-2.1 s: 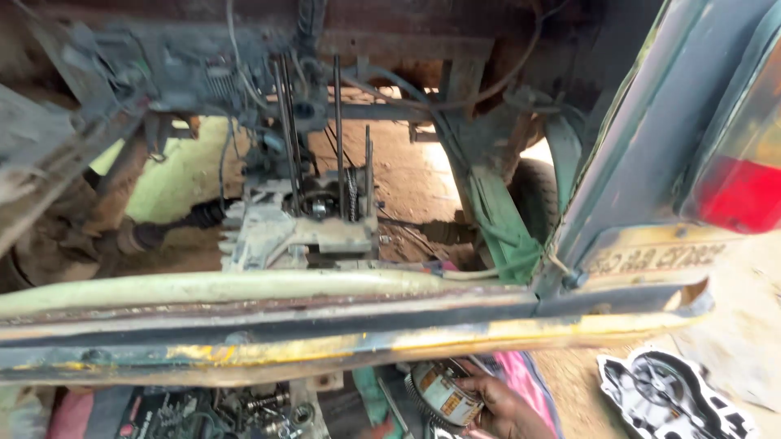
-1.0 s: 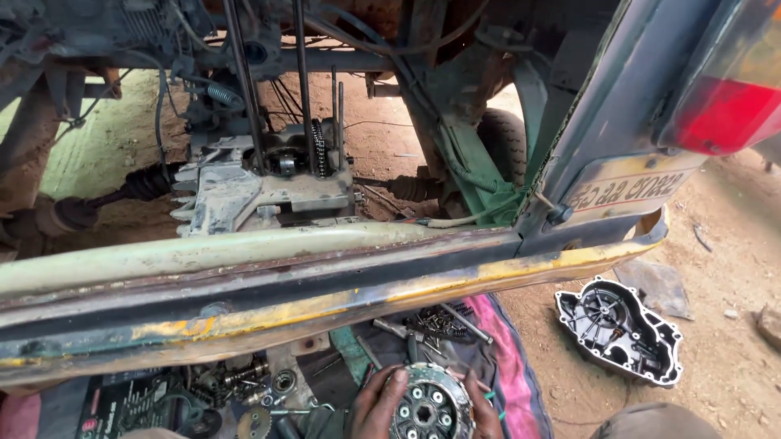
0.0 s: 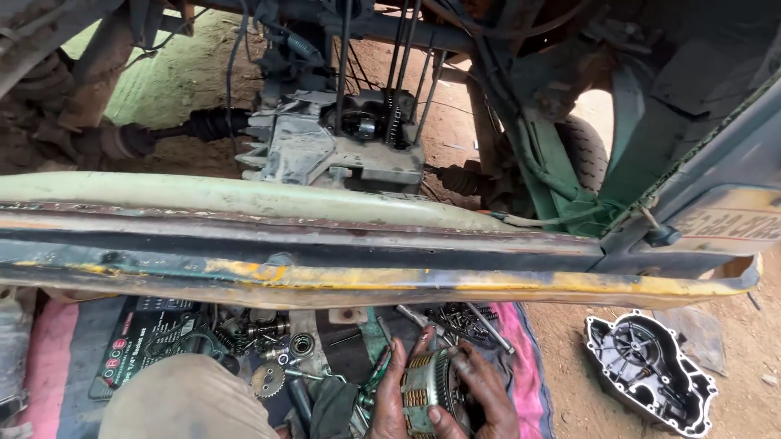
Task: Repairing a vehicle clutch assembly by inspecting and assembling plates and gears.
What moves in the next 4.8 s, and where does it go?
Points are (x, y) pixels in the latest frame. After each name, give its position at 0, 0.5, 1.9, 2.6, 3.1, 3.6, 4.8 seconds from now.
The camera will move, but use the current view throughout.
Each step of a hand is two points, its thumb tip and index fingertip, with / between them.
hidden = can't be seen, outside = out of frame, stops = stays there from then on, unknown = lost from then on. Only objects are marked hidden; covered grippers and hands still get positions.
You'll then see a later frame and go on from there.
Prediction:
clutch basket with ring gear: (444, 390) (549, 407) (468, 404) hidden hidden hidden hidden
silver clutch pressure plate: hidden (440, 394) (429, 371) (436, 377) (455, 362) (477, 362) (465, 403)
stack of clutch plates: (419, 393) (408, 395) (421, 377) (415, 368) (410, 366) (414, 361) (424, 363)
left hand: (390, 341)/(432, 329) (390, 346)/(431, 320) (388, 341)/(415, 339) (408, 353)/(423, 353) (395, 342)/(408, 339) (389, 335)/(406, 334) (385, 332)/(412, 330)
right hand: (435, 407)/(457, 355) (585, 392)/(552, 359) (497, 356)/(497, 351) (415, 410)/(447, 336) (454, 386)/(460, 340) (517, 332)/(472, 335) (471, 366)/(481, 371)

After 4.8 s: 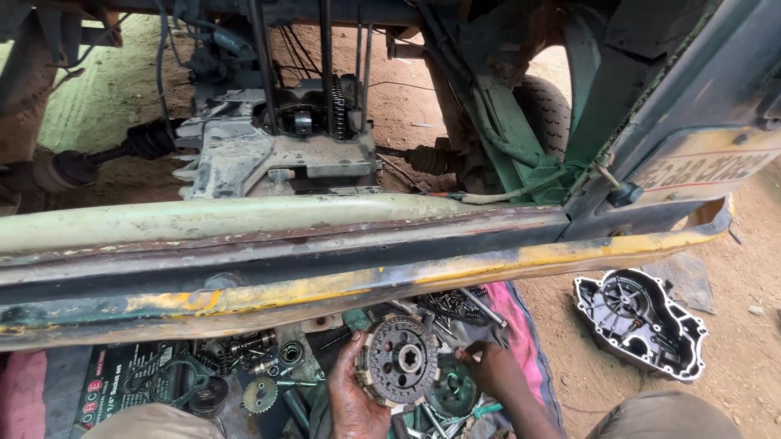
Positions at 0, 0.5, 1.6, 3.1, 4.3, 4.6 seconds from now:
splined clutch hub: (402, 359) (421, 367) (431, 363) (404, 363) (402, 334) (398, 334)
stack of clutch plates: (398, 361) (406, 367) (414, 363) (426, 360) (472, 346) (471, 346)
left hand: (352, 336)/(383, 328) (375, 334)/(407, 331) (384, 338)/(417, 336) (382, 333)/(416, 329) (411, 353)/(405, 332) (404, 346)/(401, 328)
right hand: (456, 350)/(467, 353) (401, 426)/(414, 320) (407, 410)/(419, 324) (417, 401)/(430, 314) (494, 337)/(466, 313) (499, 337)/(460, 315)

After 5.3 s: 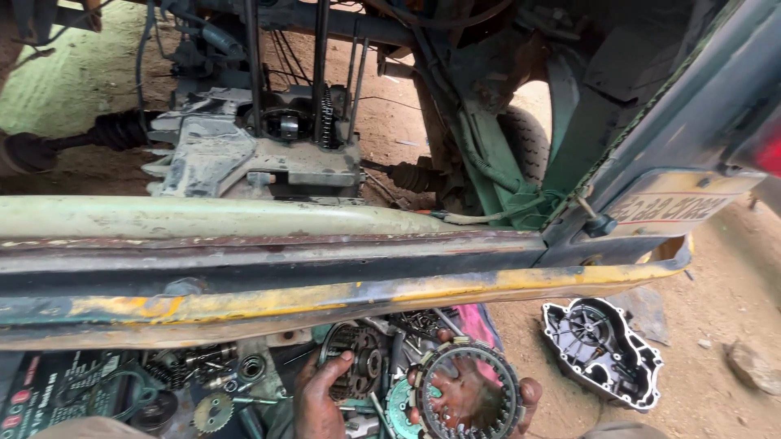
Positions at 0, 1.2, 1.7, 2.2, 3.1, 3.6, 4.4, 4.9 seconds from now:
splined clutch hub: (353, 359) (339, 396) hidden hidden hidden hidden hidden hidden
stack of clutch plates: (467, 393) hidden hidden (421, 391) (408, 367) (406, 369) (404, 368) (400, 374)
left hand: (342, 355)/(348, 340) (358, 399)/(352, 385) unknown

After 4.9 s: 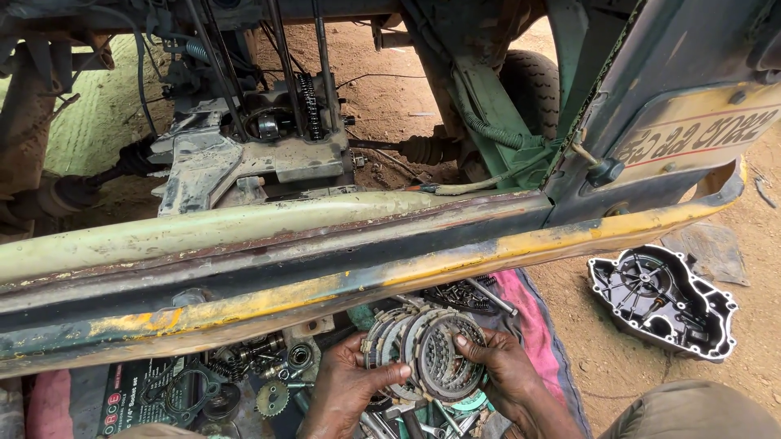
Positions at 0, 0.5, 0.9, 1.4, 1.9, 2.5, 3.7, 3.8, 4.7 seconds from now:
stack of clutch plates: (427, 354) (426, 355) (422, 359) (426, 356) (425, 362) (427, 356) (428, 354) (429, 353) (462, 339)
left hand: (406, 373)/(399, 340) (402, 372)/(398, 344) (400, 367)/(394, 349) (396, 368)/(396, 344) (397, 367)/(393, 347) (387, 355)/(391, 340) (387, 350)/(392, 336) (386, 351)/(390, 334) (363, 333)/(368, 318)
right hand: (455, 342)/(442, 337) (453, 346)/(447, 339) (451, 347)/(442, 343) (455, 342)/(447, 334) (450, 352)/(439, 338) (453, 347)/(446, 329) (455, 346)/(444, 331) (455, 343)/(445, 328) (476, 332)/(476, 317)

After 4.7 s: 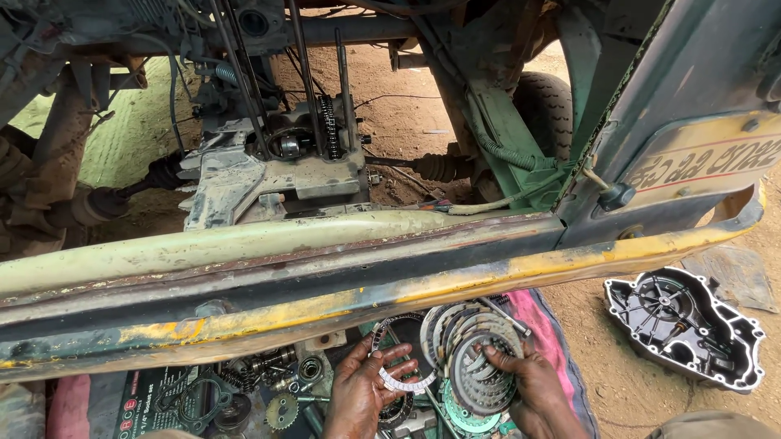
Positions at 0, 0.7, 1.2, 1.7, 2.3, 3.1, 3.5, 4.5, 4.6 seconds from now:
stack of clutch plates: (475, 357) (496, 344) (497, 345) (494, 345) (479, 354) (446, 378) (443, 382) (434, 372) (432, 372)
left hand: (376, 348)/(381, 334) (380, 377)/(375, 337) (377, 378)/(375, 335) (379, 377)/(373, 334) (381, 376)/(362, 336) (394, 377)/(391, 346) (401, 376)/(399, 346) (417, 383)/(393, 337) (415, 385)/(392, 335)
right hand: (490, 351)/(489, 335) (515, 343)/(518, 330) (516, 341)/(527, 332) (516, 344)/(530, 338) (497, 349)/(500, 333) (466, 363)/(462, 351) (460, 363)/(453, 355) (478, 346)/(463, 338) (476, 347)/(460, 339)

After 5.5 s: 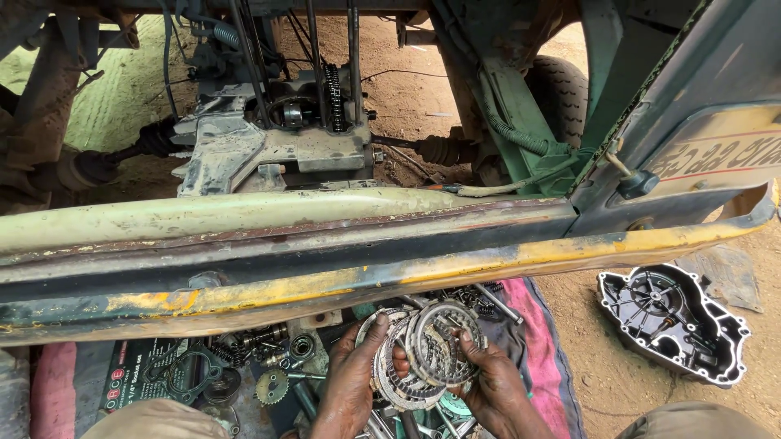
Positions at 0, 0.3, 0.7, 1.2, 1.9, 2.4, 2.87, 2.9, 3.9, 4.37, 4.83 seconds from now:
stack of clutch plates: (423, 354) (422, 356) (423, 357) (416, 374) (429, 385) (434, 392) (468, 356) (469, 357) (460, 315) (442, 322) (406, 342)
left hand: (385, 319)/(393, 324) (381, 318)/(389, 325) (386, 318)/(389, 326) (421, 374)/(408, 340) (413, 371)/(416, 342) (415, 371)/(409, 336) (421, 351)/(403, 335) (423, 357)/(404, 339) (333, 397)/(338, 358) (269, 381)/(250, 342) (157, 359)/(117, 339)
right hand: (467, 334)/(450, 332) (450, 346)/(440, 326) (446, 354)/(457, 318) (419, 391)/(436, 340) (427, 391)/(427, 383) (435, 381)/(438, 373) (497, 320)/(482, 331) (494, 321)/(481, 330) (463, 328)/(466, 302) (458, 322)/(459, 304) (420, 337)/(430, 311)

